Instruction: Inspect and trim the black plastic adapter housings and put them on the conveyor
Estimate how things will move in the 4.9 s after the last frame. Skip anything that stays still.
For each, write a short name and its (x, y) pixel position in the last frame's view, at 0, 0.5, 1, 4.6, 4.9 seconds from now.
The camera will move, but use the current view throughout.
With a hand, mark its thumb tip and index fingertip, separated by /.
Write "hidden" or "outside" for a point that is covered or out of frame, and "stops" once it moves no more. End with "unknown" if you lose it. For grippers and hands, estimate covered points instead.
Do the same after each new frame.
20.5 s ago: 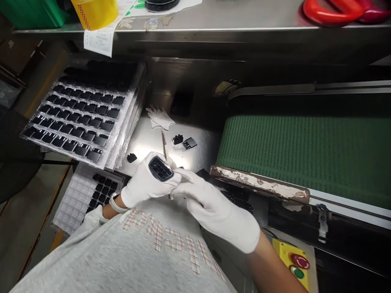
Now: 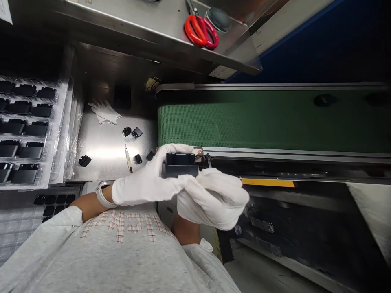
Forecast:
black plastic adapter housing: (181, 166) (178, 173) (172, 171) (161, 178) (157, 177)
left hand: (196, 179)/(194, 153) (196, 196)/(188, 152) (173, 159)/(187, 152) (171, 194)/(169, 162) (174, 196)/(164, 159)

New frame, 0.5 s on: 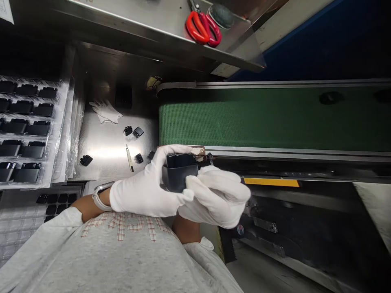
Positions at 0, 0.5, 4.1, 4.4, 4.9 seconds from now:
black plastic adapter housing: (180, 173) (173, 170) (162, 178) stops
left hand: (198, 195)/(190, 151) (174, 158)/(188, 151) (172, 194)/(171, 161) (176, 196)/(166, 158) (166, 190)/(171, 168)
right hand: (177, 177)/(178, 185) (180, 166)/(179, 169) (158, 176)/(162, 170) (150, 175)/(156, 167) (152, 171)/(157, 167)

